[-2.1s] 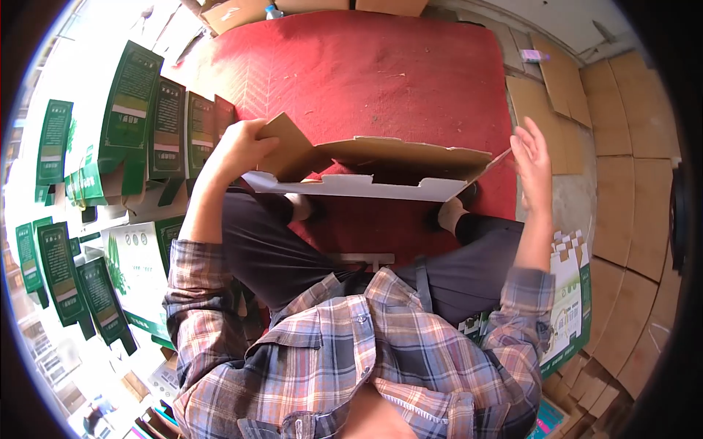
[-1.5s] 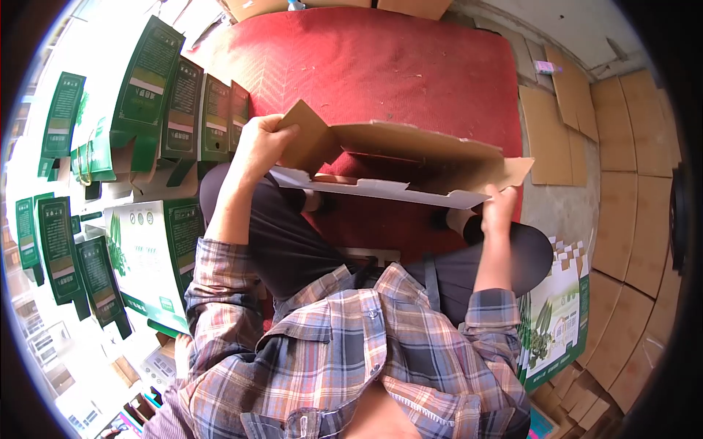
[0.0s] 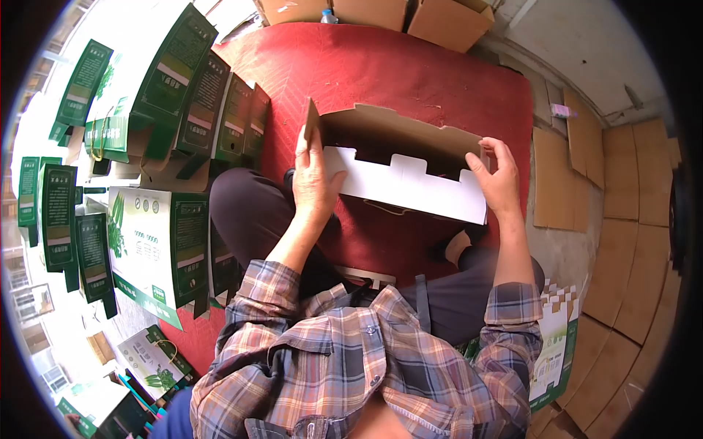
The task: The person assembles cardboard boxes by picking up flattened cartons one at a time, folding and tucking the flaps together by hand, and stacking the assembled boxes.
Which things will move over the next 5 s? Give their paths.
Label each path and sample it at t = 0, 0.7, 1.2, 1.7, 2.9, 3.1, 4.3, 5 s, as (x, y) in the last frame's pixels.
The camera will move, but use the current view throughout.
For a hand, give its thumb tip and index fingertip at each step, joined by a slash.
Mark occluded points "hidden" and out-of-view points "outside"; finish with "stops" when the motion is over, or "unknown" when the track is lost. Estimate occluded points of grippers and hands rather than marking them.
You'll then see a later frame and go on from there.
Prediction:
green and white cardboard carton: (398, 165) (404, 172) (403, 182) (405, 178) (403, 187) (401, 199) (411, 170) (417, 168)
left hand: (342, 169)/(314, 123) (340, 176)/(348, 165) (346, 166)/(331, 126) (363, 162)/(355, 122) (350, 142)/(344, 130) (318, 130)/(330, 144) (336, 144)/(333, 138) (360, 174)/(358, 144)
right hand: (470, 152)/(483, 140) (490, 140)/(478, 145) (447, 187)/(462, 148) (442, 183)/(462, 147) (466, 165)/(468, 155) (490, 167)/(479, 172) (485, 190)/(484, 180) (481, 177)/(480, 171)

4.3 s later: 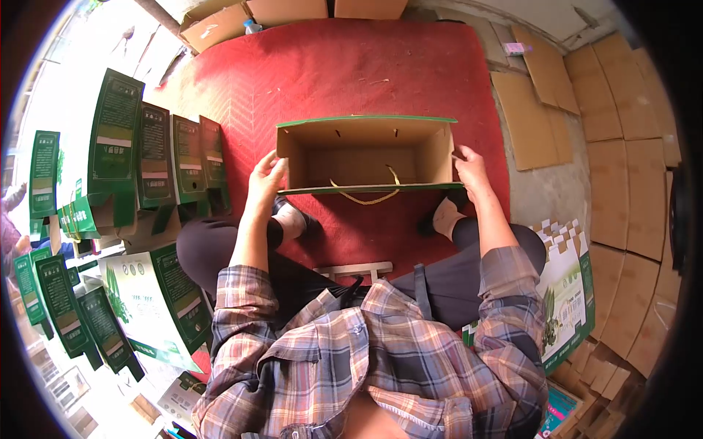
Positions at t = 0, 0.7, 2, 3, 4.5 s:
green and white cardboard carton: (366, 157) (369, 154) (367, 155) (365, 155) (318, 88)
left hand: (282, 156)/(280, 150) (311, 179)/(304, 149) (327, 188)/(327, 151) (348, 195)/(341, 148) (288, 195)/(238, 149)
right hand: (450, 153)/(447, 143) (440, 142)/(440, 135) (417, 180)/(408, 146) (404, 188)/(405, 143) (530, 102)/(534, 85)

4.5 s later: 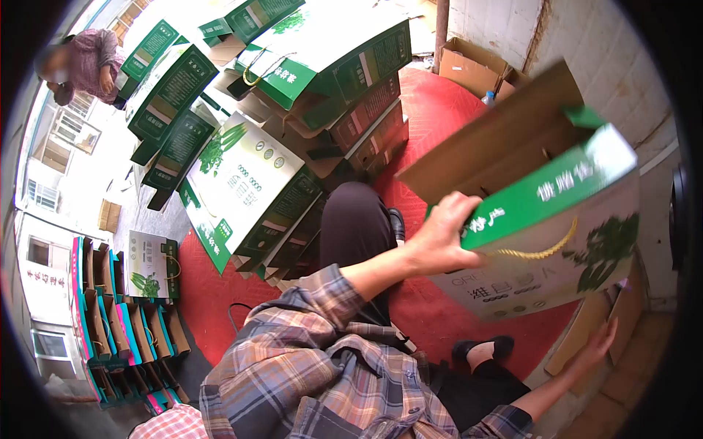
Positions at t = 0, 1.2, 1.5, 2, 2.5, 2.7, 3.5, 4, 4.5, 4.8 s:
green and white cardboard carton: (525, 209) (227, 182) (227, 183) (259, 184) stops
green and white cardboard carton: outside outside outside outside outside outside outside outside (599, 372) (564, 319)
left hand: (483, 259)/(481, 202) (171, 193)/(188, 187) (171, 194)/(189, 190) (161, 223)/(162, 215) (256, 180)/(247, 155) (403, 221)/(413, 201) (457, 306)/(469, 300) (465, 299)/(477, 295) (515, 267)/(529, 221) (475, 221)/(475, 204)
right hand: (605, 324)/(614, 316) (557, 308)/(565, 294) (554, 305)/(563, 292) (556, 309)/(566, 295) (565, 385)/(574, 380) (512, 428)/(524, 428) outside unknown

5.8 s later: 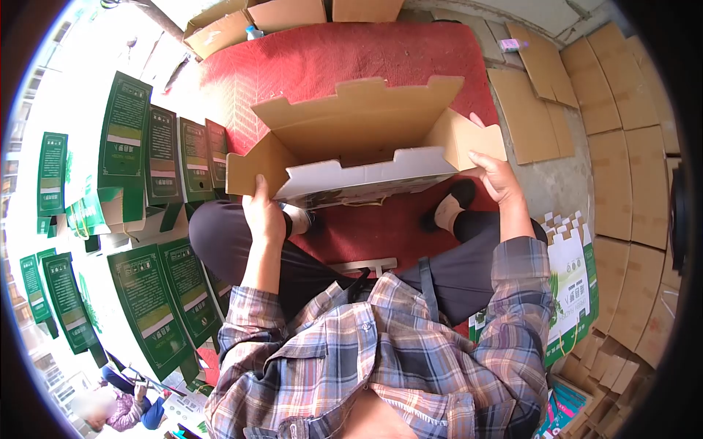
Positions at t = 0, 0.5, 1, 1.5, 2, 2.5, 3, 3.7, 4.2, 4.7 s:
green and white cardboard carton: (362, 148) (390, 165) (383, 173) (352, 177) (365, 160) (365, 161) (363, 161) (367, 163) (372, 132) (376, 160)
left hand: (254, 174)/(257, 163) (302, 153)/(301, 125) (318, 201)/(313, 175) (244, 239)/(216, 185) (308, 186)/(299, 156) (340, 209)/(330, 173) (339, 208)/(331, 172) (277, 161)/(289, 164) (246, 147)/(274, 135) (284, 168)/(289, 164)
right hand: (473, 148)/(476, 113) (476, 162)/(478, 127) (457, 174)/(462, 141) (448, 188)/(440, 152) (431, 166)/(435, 138) (419, 195)/(419, 154) (416, 194)/(421, 157) (450, 143)/(441, 148) (478, 121)/(464, 120) (453, 148)/(442, 149)

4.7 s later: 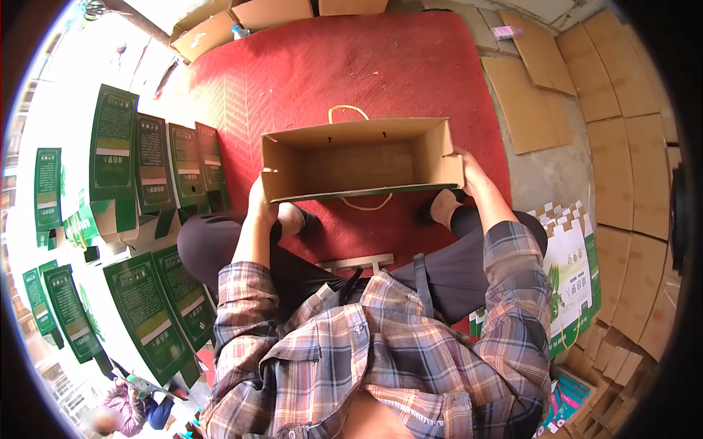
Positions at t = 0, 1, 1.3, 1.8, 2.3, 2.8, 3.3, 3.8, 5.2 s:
green and white cardboard carton: (360, 159) (360, 162) (358, 155) (357, 153) (358, 153) (359, 154) (359, 154) (361, 152) (49, 143)
left hand: (272, 169)/(277, 165) (310, 205)/(286, 148) (312, 202)/(298, 152) (302, 160)/(297, 145) (327, 191)/(325, 151) (325, 189)/(327, 153) (333, 191)/(329, 145) (334, 194)/(326, 149) (21, 198)/(28, 174)
right hand: (446, 141)/(434, 143) (417, 163)/(425, 131) (419, 144)/(423, 127) (418, 159)/(419, 126) (414, 172)/(407, 139) (416, 168)/(407, 142) (405, 179)/(400, 136) (406, 179)/(398, 134) (426, 151)/(424, 126)

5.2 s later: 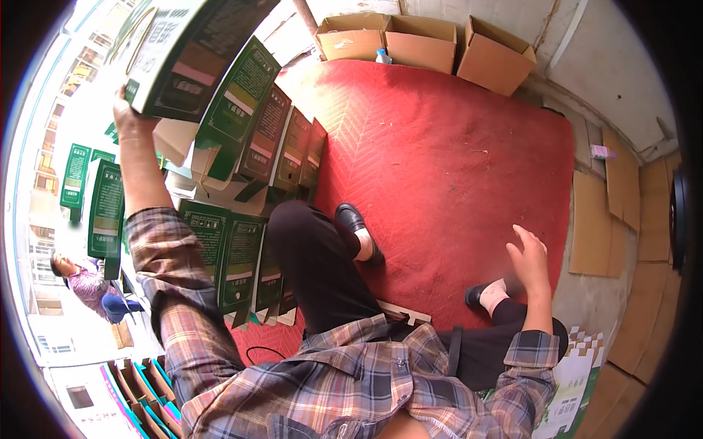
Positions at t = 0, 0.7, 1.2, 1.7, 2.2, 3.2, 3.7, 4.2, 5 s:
green and white cardboard carton: (192, 55) (203, 64) stops
green and white cardboard carton: (566, 393) (566, 393) (566, 393) (566, 393) (567, 396) (570, 356) (622, 270) (513, 235) (502, 240)
left hand: (125, 81)/(144, 65) (123, 119)/(118, 126) (404, 221)/(419, 205) (409, 237)/(419, 223) (411, 238)/(422, 224) (415, 243)/(427, 228) (419, 218)/(424, 200) (383, 172)/(385, 161) (395, 193)/(401, 187)
right hand: (511, 244)/(518, 223) (500, 248)/(505, 231) (583, 278)/(593, 262) (540, 370)/(558, 366) (543, 367)/(554, 363) (543, 355)/(551, 350) (639, 317)/(643, 308) (571, 237)/(575, 228) (544, 235)/(579, 219)

